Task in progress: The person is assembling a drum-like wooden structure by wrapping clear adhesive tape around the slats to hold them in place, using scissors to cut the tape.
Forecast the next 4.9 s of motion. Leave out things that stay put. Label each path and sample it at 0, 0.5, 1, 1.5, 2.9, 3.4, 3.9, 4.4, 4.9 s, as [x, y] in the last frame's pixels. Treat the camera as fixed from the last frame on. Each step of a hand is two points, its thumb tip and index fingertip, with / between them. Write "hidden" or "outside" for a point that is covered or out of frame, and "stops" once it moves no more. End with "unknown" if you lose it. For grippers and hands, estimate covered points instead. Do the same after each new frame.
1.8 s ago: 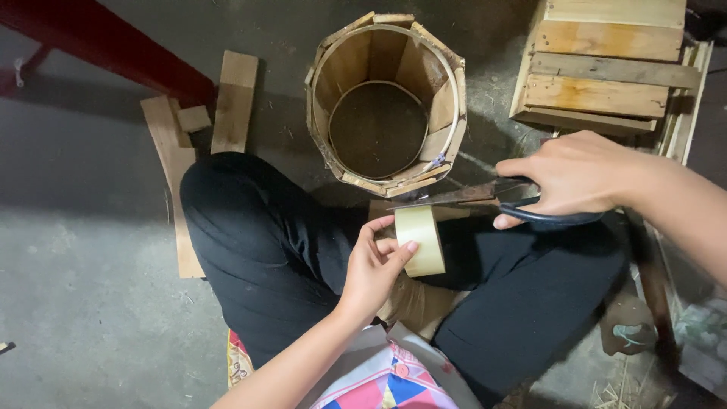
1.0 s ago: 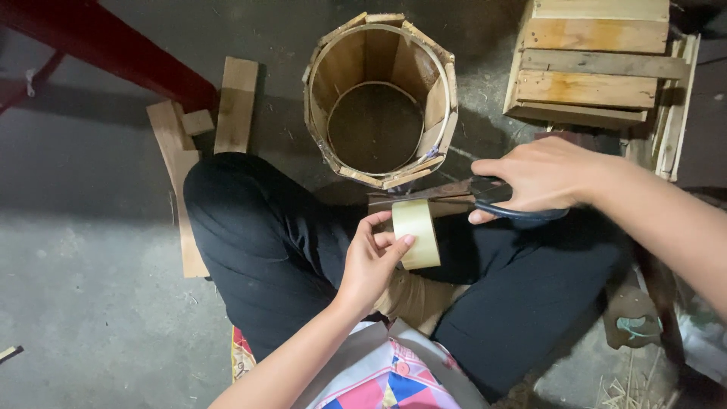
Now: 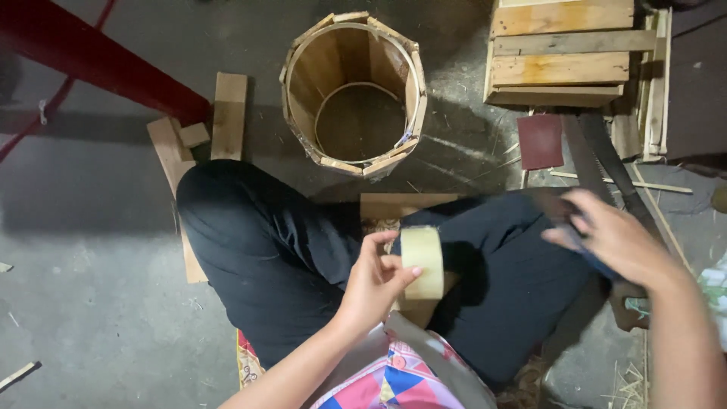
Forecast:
slatted wooden drum: [353, 95] [353, 95] [353, 95] [349, 84] [352, 91] [350, 85] [350, 86] [343, 96] [429, 103]
roll of clear tape: [421, 262] [554, 221] [675, 197] [639, 192] stops
black-handled scissors: [577, 233] [639, 284] [632, 282] stops
left hand: [419, 271]/[399, 235] [550, 247]/[523, 198] [470, 199]/[464, 159] [382, 158]/[379, 139] [398, 162]/[380, 155] [398, 172]/[387, 135] [419, 127]/[405, 124] [339, 115]/[330, 104] [386, 154]/[378, 142]
right hand: [553, 235]/[566, 216] [642, 293]/[671, 290] [642, 225]/[662, 225] [466, 181]/[464, 177] [437, 198]/[453, 183] [431, 200]/[455, 182] [439, 154]/[450, 147] [423, 109]/[415, 121] [476, 112]/[473, 110]

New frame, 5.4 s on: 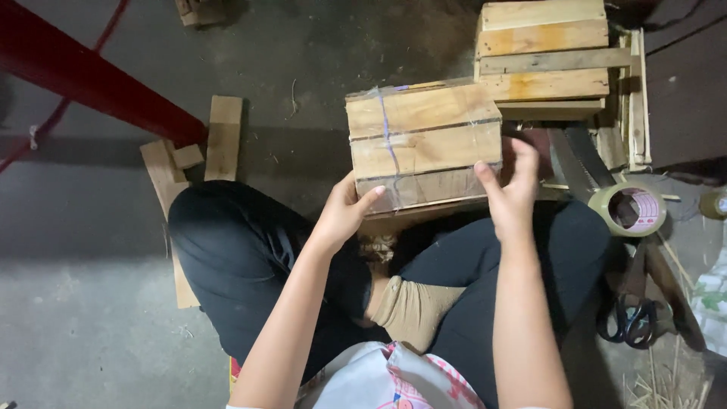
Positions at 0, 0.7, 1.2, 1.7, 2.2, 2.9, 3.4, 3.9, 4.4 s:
slatted wooden drum: [424, 145] [428, 148] [426, 148] [374, 139] [375, 164] [380, 169] [378, 168] [377, 172] [374, 174]
left hand: [386, 189]/[381, 170] [387, 200]/[386, 184] [365, 159]/[373, 150] [373, 188]/[352, 168] [401, 261]/[393, 253] [367, 196]/[357, 192] [352, 205]/[346, 211] [352, 218]/[346, 227] [356, 225]/[344, 227]
right hand: [480, 161]/[502, 146] [391, 210]/[400, 216] [396, 211]/[403, 202] [427, 185]/[425, 187] [434, 188]/[432, 192] [425, 217]/[427, 210] [426, 221]/[426, 222] [418, 234]/[419, 224] [399, 251]/[416, 229]

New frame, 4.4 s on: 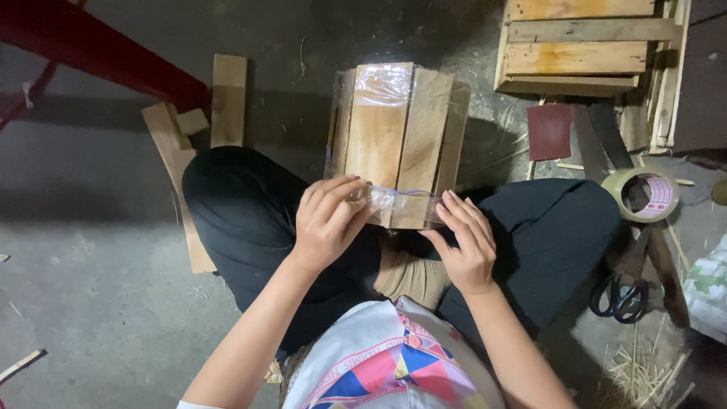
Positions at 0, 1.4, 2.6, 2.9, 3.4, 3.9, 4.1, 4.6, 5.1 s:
slatted wooden drum: [396, 145] [398, 138] [399, 147] [398, 147] [400, 148] [406, 154] [406, 155] [406, 158] [412, 161]
left hand: [377, 200]/[364, 201] [386, 184]/[371, 178] [387, 168]/[374, 167] [380, 174]/[370, 165] [382, 197]/[381, 173] [389, 198]/[382, 186] [392, 196]/[388, 185] [390, 196]/[377, 196] [394, 194]/[376, 192]
right hand: [418, 226]/[438, 205] [453, 200]/[448, 191] [458, 169]/[452, 179] [459, 179]/[467, 169] [431, 212]/[445, 185] [435, 208]/[440, 206] [438, 206]/[441, 208] [435, 212]/[436, 216] [448, 199]/[447, 221]

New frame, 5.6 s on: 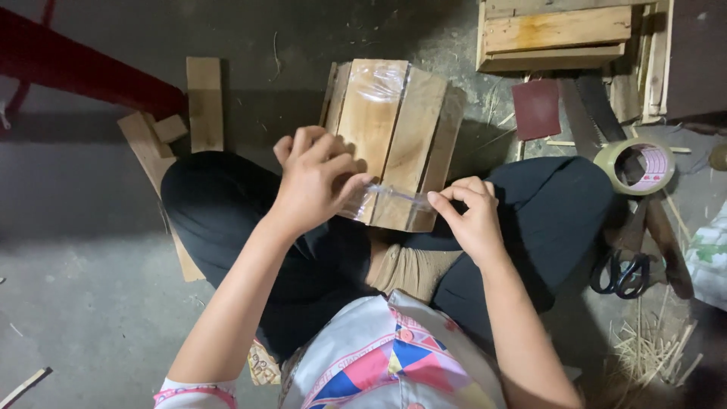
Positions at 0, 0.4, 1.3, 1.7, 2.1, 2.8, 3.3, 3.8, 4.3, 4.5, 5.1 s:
slatted wooden drum: [389, 145] [389, 145] [376, 119] [370, 116] [369, 121] [366, 123] [371, 123] [372, 123] [367, 120] [371, 121] [367, 77]
left hand: [375, 177]/[351, 179] [364, 175]/[316, 146] [374, 162]/[316, 127] [356, 171]/[330, 128] [361, 169]/[354, 145] [365, 161]/[358, 149] [369, 162]/[359, 153] [370, 157]/[353, 155] [333, 139]/[309, 103] [361, 216]/[309, 123] [297, 112]/[312, 102]
right hand: [431, 197]/[439, 208] [426, 200]/[444, 200] [434, 156]/[430, 143] [433, 146]/[439, 124] [381, 159]/[386, 142] [385, 163]/[389, 153] [388, 159]/[392, 155] [386, 158]/[393, 158] [441, 138]/[454, 109] [419, 209]/[449, 147] [420, 22]/[439, 19]

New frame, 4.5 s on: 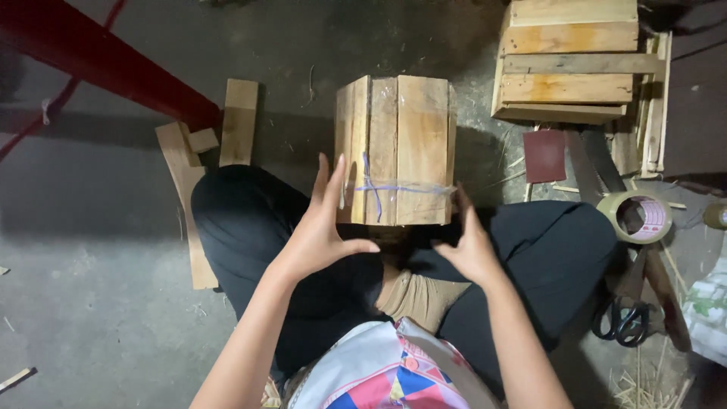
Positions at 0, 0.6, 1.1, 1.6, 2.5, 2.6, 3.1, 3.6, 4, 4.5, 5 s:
slatted wooden drum: [395, 150] [398, 110] [396, 116] [405, 118] [408, 117] [408, 117] [404, 124] [385, 119] [400, 118] [454, 99] [425, 108]
left hand: [379, 236]/[340, 146] [329, 136]/[341, 128] [364, 118]/[312, 79] [381, 118]/[328, 77] [406, 160]/[387, 119] [459, 188]/[439, 146] [460, 148]/[452, 118] [455, 153]/[440, 136] [356, 113]/[357, 131] [368, 146]/[353, 145] [385, 90]/[346, 54]
right hand: [431, 236]/[462, 180] [448, 68]/[464, 68] [446, 90]/[470, 55] [428, 107]/[481, 55] [523, 172]/[509, 164] [507, 180]/[489, 183] [507, 128]/[500, 116] [501, 140]/[497, 148] [488, 129]/[482, 129] [409, 153]/[418, 131] [455, 88]/[498, 35]

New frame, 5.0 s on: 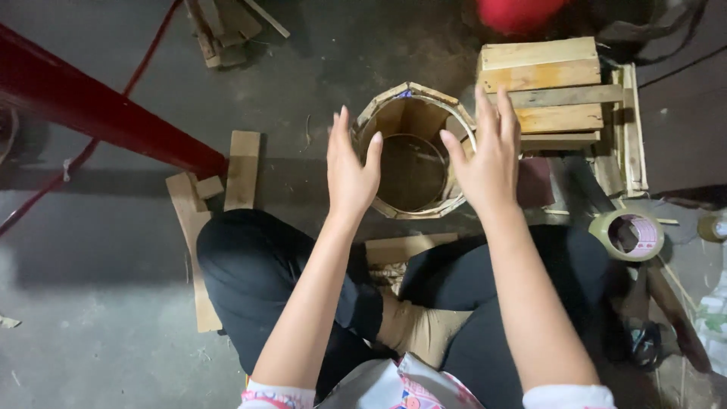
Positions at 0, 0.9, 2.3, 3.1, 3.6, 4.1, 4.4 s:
slatted wooden drum: [416, 150] [405, 150] [389, 167] stops
roll of clear tape: [627, 235] [627, 235] [633, 230] [504, 248] [439, 294] [414, 319] [407, 274]
left hand: [379, 136]/[344, 109] [358, 147]/[345, 92] [386, 268]/[373, 218] [444, 257]/[452, 243] [417, 286]/[413, 281] [392, 254]/[389, 253] [394, 208]/[393, 202]
right hand: [440, 133]/[473, 87] [453, 120]/[466, 88] [633, 260]/[634, 236] [513, 297]/[519, 278] [451, 348]/[453, 324] [435, 324]/[418, 314] [409, 302]/[408, 290]

